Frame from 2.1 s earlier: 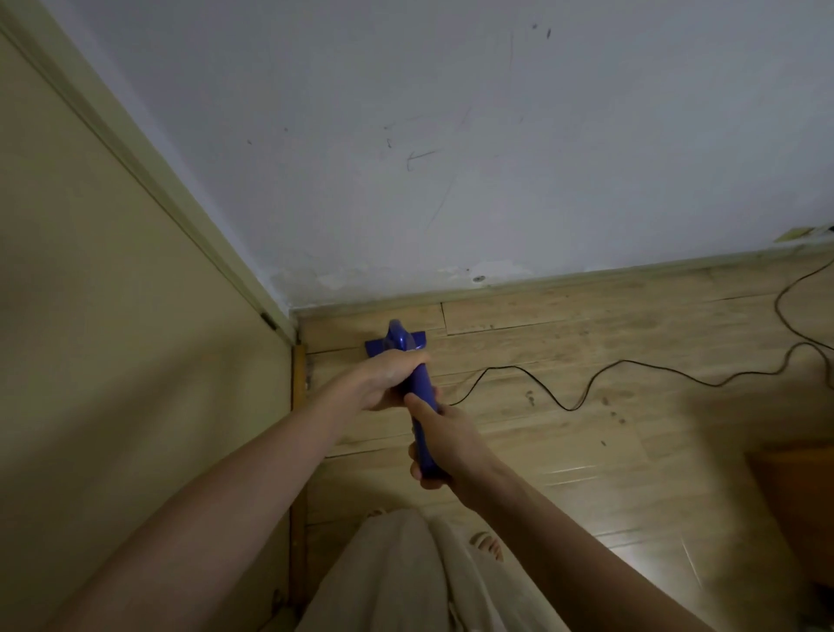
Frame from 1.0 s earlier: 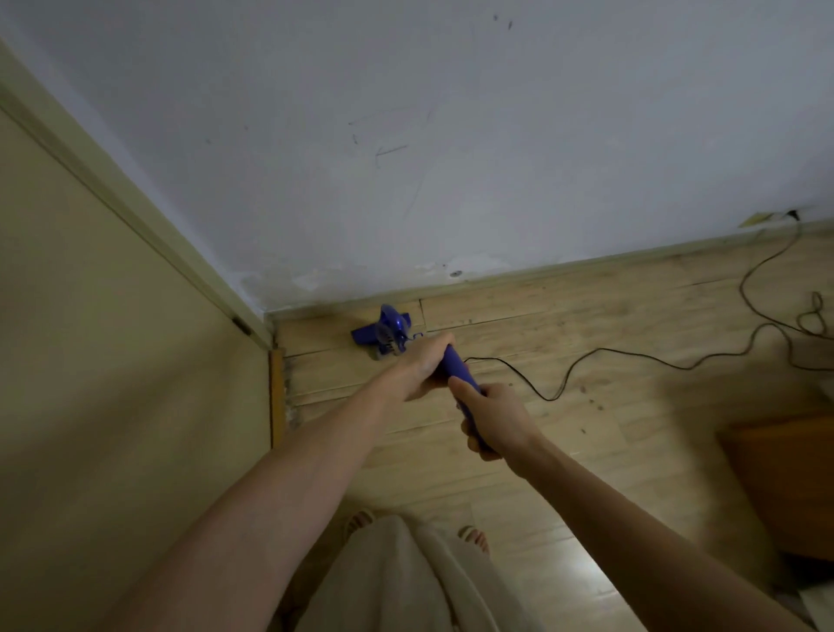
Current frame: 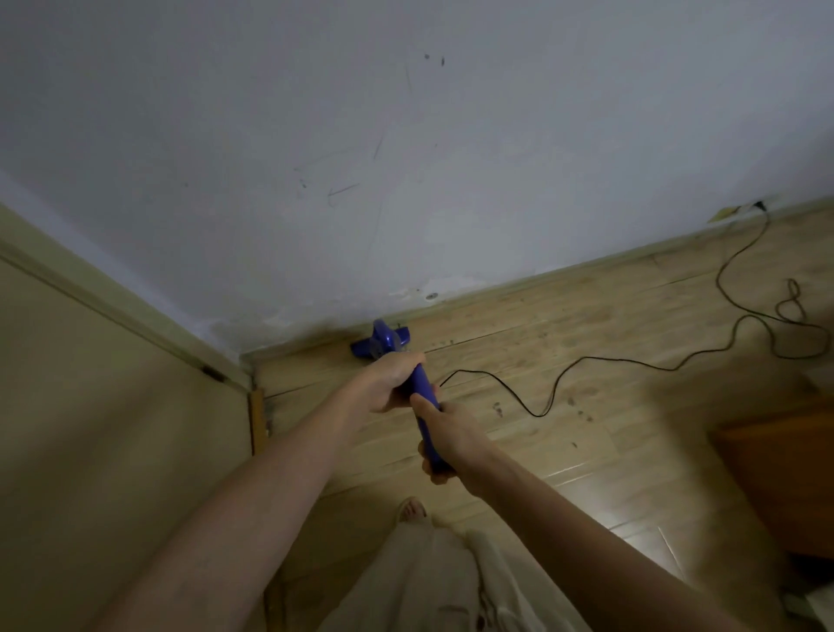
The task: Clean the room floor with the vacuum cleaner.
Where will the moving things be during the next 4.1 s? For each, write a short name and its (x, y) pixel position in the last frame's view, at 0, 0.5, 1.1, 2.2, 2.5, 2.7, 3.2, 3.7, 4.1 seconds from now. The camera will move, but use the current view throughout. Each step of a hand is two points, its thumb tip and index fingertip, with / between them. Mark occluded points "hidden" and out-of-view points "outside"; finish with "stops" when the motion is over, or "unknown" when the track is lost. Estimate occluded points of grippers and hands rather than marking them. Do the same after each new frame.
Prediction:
blue corded stick vacuum cleaner: (417, 379) (406, 362) (395, 354) (541, 398) (512, 367) (511, 364) (496, 352) (482, 338) (523, 335)
left hand: (427, 365)/(425, 373) (418, 351)/(418, 357) (410, 343)/(408, 352) (541, 381)/(536, 389) (515, 347)/(509, 359) (511, 342)/(509, 356) (497, 334)/(495, 347) (489, 325)/(483, 336) (522, 324)/(520, 333)
right hand: (414, 395)/(415, 417) (401, 371)/(404, 385) (390, 361)/(388, 380) (557, 415)/(551, 439) (521, 376)/(521, 406) (520, 373)/(519, 401) (506, 360)/(501, 385) (487, 344)/(484, 366) (534, 343)/(538, 369)

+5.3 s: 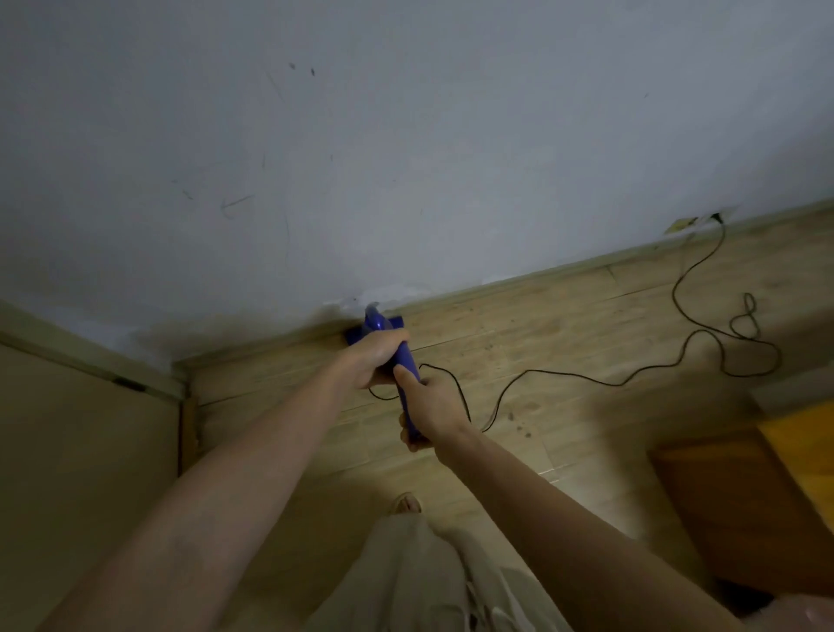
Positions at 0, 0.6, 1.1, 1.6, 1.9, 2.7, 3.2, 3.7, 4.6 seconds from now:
blue corded stick vacuum cleaner: (403, 357) (384, 356) (373, 325) (418, 347) (488, 362) (477, 361) (452, 362) (463, 351) (469, 358)
left hand: (414, 346)/(412, 355) (398, 346)/(397, 355) (386, 320)/(384, 331) (427, 335)/(425, 344) (487, 348)/(485, 357) (480, 335)/(477, 351) (461, 343)/(458, 354) (477, 339)/(466, 352) (477, 349)/(472, 355)
right hand: (401, 367)/(398, 395) (376, 364)/(375, 390) (361, 335)/(359, 358) (418, 358)/(418, 385) (499, 373)/(502, 405) (489, 371)/(485, 403) (457, 370)/(453, 396) (472, 359)/(469, 384) (476, 365)/(471, 390)

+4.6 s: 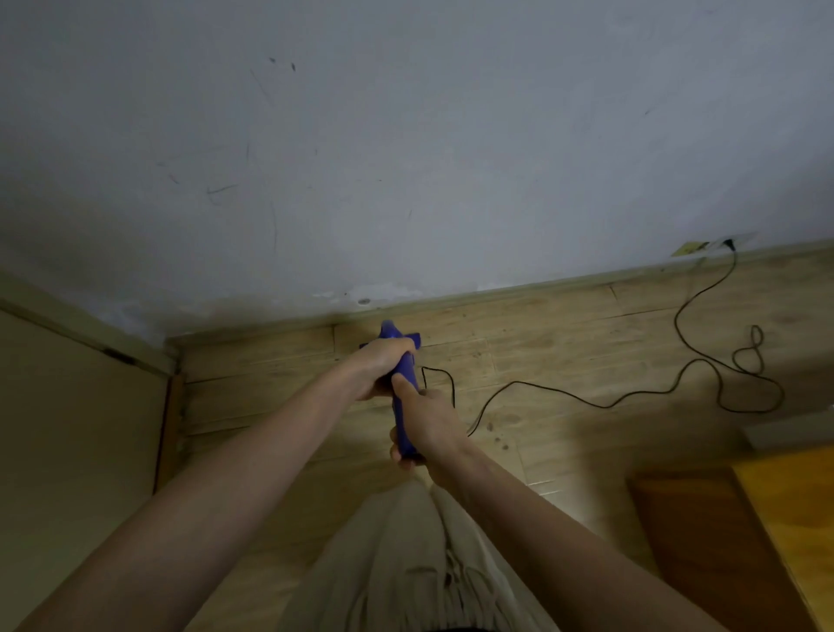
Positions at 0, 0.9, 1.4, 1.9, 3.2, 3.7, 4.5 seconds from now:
blue corded stick vacuum cleaner: (405, 366) (449, 358) (568, 406) (539, 366) (543, 358) (548, 364) (636, 394)
left hand: (419, 357)/(417, 364) (457, 343)/(455, 352) (565, 387)/(564, 395) (538, 349)/(538, 357) (538, 345)/(539, 354) (545, 343)/(544, 356) (622, 376)/(623, 383)
right hand: (401, 375)/(395, 399) (452, 368)/(445, 399) (585, 422)/(574, 446) (548, 374)/(539, 399) (555, 363)/(549, 389) (562, 371)/(553, 392) (665, 409)/(654, 439)

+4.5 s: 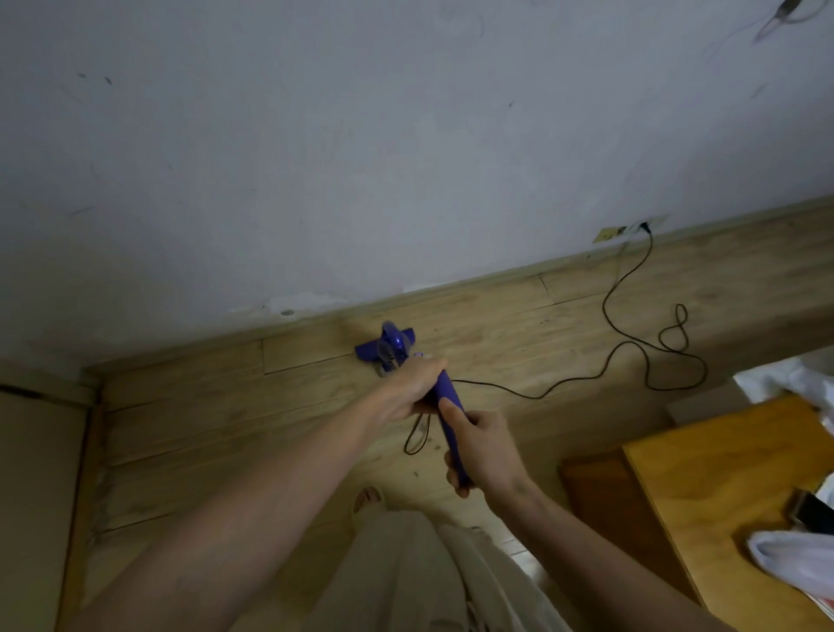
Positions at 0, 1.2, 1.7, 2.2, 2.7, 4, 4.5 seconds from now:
blue corded stick vacuum cleaner: (442, 387) (466, 375) (448, 344) (467, 392) (465, 364) (567, 365) (562, 342)
left hand: (447, 370)/(445, 377) (469, 357)/(469, 367) (451, 331)/(451, 338) (469, 374)/(468, 385) (468, 352)/(466, 362) (561, 353)/(562, 357) (553, 326)/(555, 333)
right hand: (445, 401)/(439, 433) (473, 386)/(467, 413) (450, 351)/(447, 374) (474, 404)/(469, 432) (470, 370)/(467, 408) (585, 374)/(581, 406) (575, 348)/(572, 379)

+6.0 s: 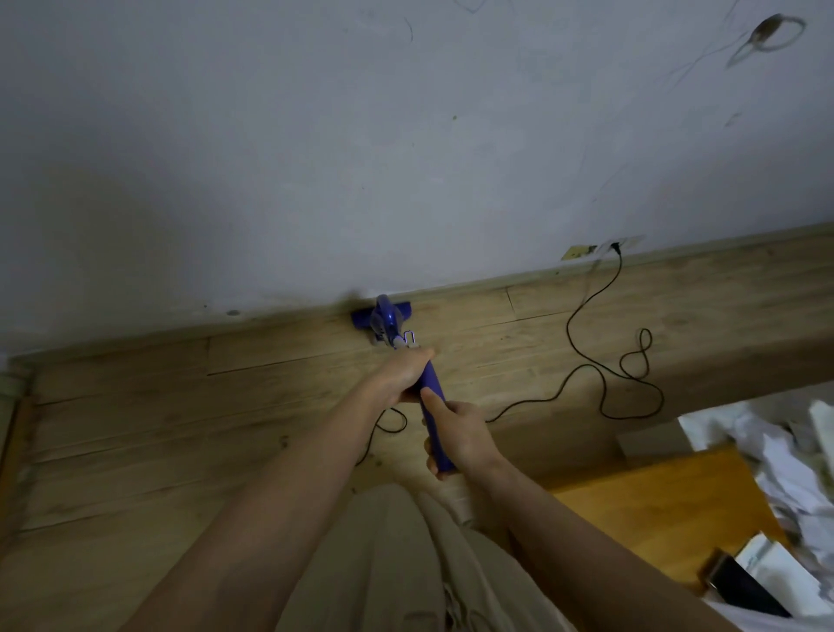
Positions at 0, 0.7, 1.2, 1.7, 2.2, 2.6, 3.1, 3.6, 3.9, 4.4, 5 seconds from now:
blue corded stick vacuum cleaner: (427, 378) (472, 379) (507, 362) (551, 334) (527, 318) (529, 319) (613, 327) (608, 313) (622, 299) (606, 296) (671, 314)
left hand: (432, 355)/(432, 366) (479, 365)/(474, 369) (510, 349)/(507, 353) (553, 326)/(541, 337) (526, 311)/(523, 315) (528, 313)/(526, 316) (607, 322)/(603, 324) (602, 308)/(599, 308) (618, 299)/(611, 299) (602, 293)/(598, 295) (659, 309)/(660, 311)
right hand: (425, 387)/(422, 419) (471, 393)/(463, 425) (518, 370)/(512, 400) (572, 337)/(568, 364) (534, 317)/(538, 349) (540, 321)/(543, 350) (637, 331)/(634, 363) (634, 315)/(621, 341) (652, 297)/(641, 326) (629, 296)/(619, 319) (696, 319)/(687, 343)

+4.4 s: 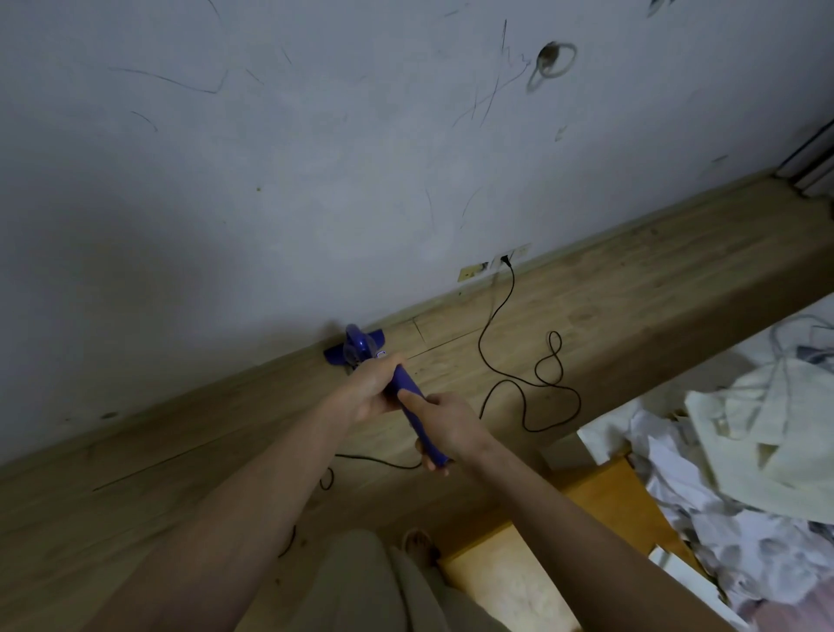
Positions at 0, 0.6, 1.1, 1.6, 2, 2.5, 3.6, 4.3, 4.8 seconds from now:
blue corded stick vacuum cleaner: (401, 381) (462, 393) (504, 381) (505, 360) (498, 360) (505, 360) (579, 343) (572, 338) (529, 366)
left hand: (410, 369)/(406, 372) (463, 379)/(460, 383) (505, 371)/(501, 372) (505, 351)/(497, 352) (498, 351)/(494, 352) (504, 347)/(500, 350) (570, 324)/(568, 334) (571, 327)/(564, 329) (527, 347)/(524, 354)
right hand: (404, 389)/(408, 411) (468, 407)/(471, 429) (516, 394)/(514, 417) (521, 368)/(523, 394) (509, 368)/(508, 391) (507, 372)/(512, 387) (597, 350)/(601, 370) (585, 350)/(583, 369) (535, 386)/(532, 396)

